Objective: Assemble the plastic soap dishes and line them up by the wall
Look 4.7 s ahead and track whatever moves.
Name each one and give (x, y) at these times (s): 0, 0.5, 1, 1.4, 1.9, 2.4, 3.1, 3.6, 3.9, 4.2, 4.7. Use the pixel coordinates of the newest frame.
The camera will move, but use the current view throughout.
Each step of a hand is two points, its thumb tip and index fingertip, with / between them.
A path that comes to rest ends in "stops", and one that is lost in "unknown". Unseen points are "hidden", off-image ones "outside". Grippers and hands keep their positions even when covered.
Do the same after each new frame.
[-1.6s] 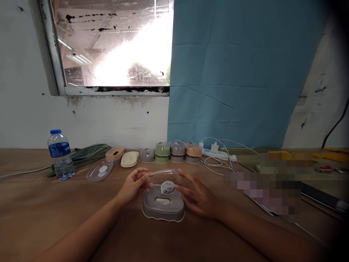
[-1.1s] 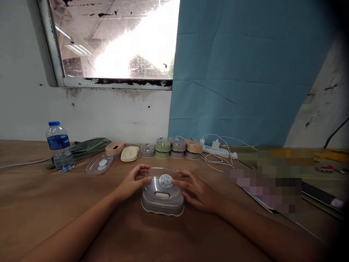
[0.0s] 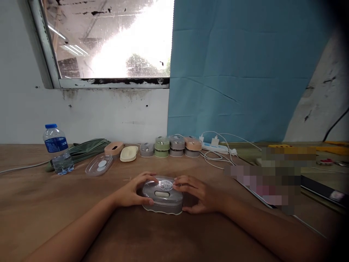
grey soap dish with cream base: (162, 198) (173, 184) (177, 183) (160, 175) (158, 176) (141, 143) (146, 143) stops
clear plastic lid with sticker: (162, 190) (173, 179) (177, 178) (160, 170) (158, 171) (141, 140) (146, 141) stops
cream soap dish base: (129, 153) (129, 153) (129, 153) (129, 153) (129, 153) (129, 153) (129, 152) (162, 185) (169, 191) stops
left hand: (152, 204)/(158, 184) (145, 179)/(148, 170) (139, 172)/(143, 169) (136, 169)/(139, 172) (140, 176)/(141, 181) (137, 177)/(140, 179) (129, 159)/(132, 157) (147, 190)/(154, 195) (150, 190)/(160, 192) (114, 164)/(118, 161) (120, 150)/(118, 150)
right hand: (185, 209)/(174, 189) (186, 199)/(181, 182) (185, 201)/(181, 180) (163, 195)/(155, 171) (159, 196)/(154, 172) (138, 151)/(138, 140) (139, 176)/(135, 168) (192, 188)/(181, 171) (194, 213)/(181, 197) (191, 198)/(183, 196) (190, 200)/(183, 199)

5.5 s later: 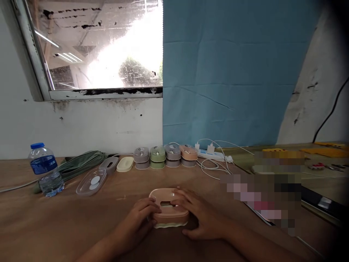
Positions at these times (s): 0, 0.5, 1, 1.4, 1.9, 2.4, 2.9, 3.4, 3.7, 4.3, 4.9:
clear plastic lid with sticker: (92, 182) (92, 182) (92, 181) (99, 183) (107, 173) (159, 212) (162, 199) (165, 202) stops
left hand: (154, 221)/(162, 215) (145, 215)/(151, 205) (94, 194)/(101, 189) (92, 198)/(98, 193) (117, 177)/(112, 176) (142, 204)/(144, 205) (140, 196)/(142, 183) (148, 225)/(153, 201) (148, 225)/(153, 201) (146, 225)/(153, 201) (135, 187)/(136, 179)
right hand: (187, 235)/(172, 205) (186, 230)/(169, 203) (188, 227)/(172, 201) (188, 225)/(173, 199) (188, 228)/(174, 195) (178, 229)/(164, 207) (176, 217)/(169, 192) (181, 226)/(172, 195) (181, 229)/(172, 197) (180, 230)/(175, 200) (179, 227)/(171, 196)

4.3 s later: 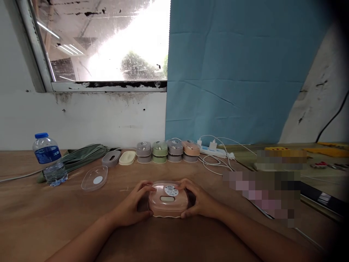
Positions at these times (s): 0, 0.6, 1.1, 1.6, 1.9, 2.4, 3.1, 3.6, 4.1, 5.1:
peach slotted soap dish insert: (168, 200) (166, 201) (168, 201) (171, 202) (170, 205) (173, 206) (166, 198) (126, 171) (126, 168) (130, 155)
clear plastic lid with sticker: (168, 194) (167, 195) (170, 195) (173, 200) (173, 205) (175, 205) (168, 195) (126, 169) (126, 165) (130, 152)
cream soap dish base: (127, 158) (127, 158) (128, 161) (143, 184) (142, 206) (147, 202) stops
left hand: (150, 214)/(157, 192) (138, 179)/(138, 172) (129, 170)/(129, 162) (140, 181)/(140, 186) (145, 194)/(149, 189) (156, 231)/(165, 191) (157, 221)/(159, 182) (130, 177)/(120, 168) (128, 176)/(120, 169) (131, 162)/(127, 153)
right hand: (183, 220)/(178, 192) (181, 217)/(174, 188) (184, 224)/(175, 189) (187, 223)/(176, 190) (188, 227)/(176, 199) (188, 226)/(178, 191) (182, 213)/(182, 174) (184, 215)/(171, 195) (184, 214)/(172, 199) (183, 212)/(173, 201)

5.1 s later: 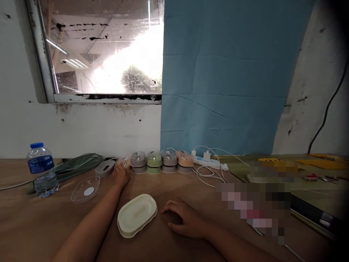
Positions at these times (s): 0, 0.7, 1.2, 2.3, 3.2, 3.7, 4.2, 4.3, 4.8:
cream soap dish base: (137, 215) (137, 215) (137, 215) (137, 215) (144, 216) (156, 218) (158, 223) stops
grey slotted soap dish insert: (105, 169) (108, 166) (107, 167) (113, 143) (141, 184) (154, 198) (158, 206) (158, 207) (157, 209)
left hand: (125, 172)/(122, 163) (110, 170)/(111, 166) (107, 174)/(110, 170) (115, 148)/(111, 144) (133, 201)/(140, 193) (142, 215)/(151, 207) (143, 220)/(152, 211) (144, 222)/(153, 212) (119, 191)/(124, 181)
right hand: (172, 226)/(162, 214) (172, 227)/(162, 216) (173, 227)/(163, 216) (173, 228)/(161, 211) (173, 227)/(158, 213) (173, 222)/(173, 219) (174, 224)/(166, 197) (174, 226)/(166, 201) (174, 228)/(166, 204)

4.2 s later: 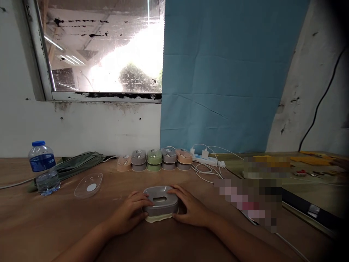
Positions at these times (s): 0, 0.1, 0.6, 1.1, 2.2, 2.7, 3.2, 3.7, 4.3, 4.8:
grey slotted soap dish insert: (160, 201) (160, 201) (159, 203) (160, 204) (160, 207) stops
clear plastic lid with sticker: (88, 186) (88, 186) (88, 186) (93, 181) (159, 197) (159, 201) stops
left hand: (147, 214)/(154, 206) (147, 216)/(155, 206) (121, 188)/(127, 178) (100, 184)/(101, 185) (125, 183)/(131, 186) (149, 214)/(152, 196) (149, 216)/(151, 198) (148, 216)/(150, 198) (148, 228)/(147, 187) (147, 227)/(146, 189)

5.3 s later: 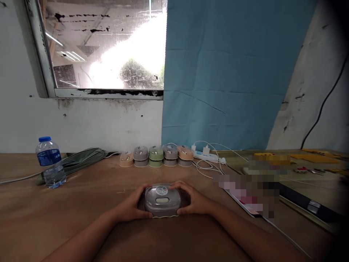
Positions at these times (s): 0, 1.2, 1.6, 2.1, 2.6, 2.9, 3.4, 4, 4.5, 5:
grey slotted soap dish insert: (162, 202) (123, 156) (124, 154) stops
clear plastic lid with sticker: (162, 196) (123, 153) (125, 151) stops
left hand: (150, 218)/(152, 187) (127, 163)/(115, 154) (128, 159)/(114, 153) (131, 161)/(118, 152) (128, 161)/(117, 153) (127, 160)/(119, 153) (126, 159)/(118, 153) (138, 195)/(133, 202) (146, 197)/(142, 205) (140, 195)/(136, 204)
right hand: (179, 215)/(171, 190) (174, 210)/(168, 196) (175, 209)/(169, 196) (174, 208)/(168, 196) (174, 208)/(168, 196) (175, 209)/(169, 196) (174, 208)/(168, 195) (175, 205)/(170, 196) (159, 190)/(161, 192) (165, 193)/(169, 200)

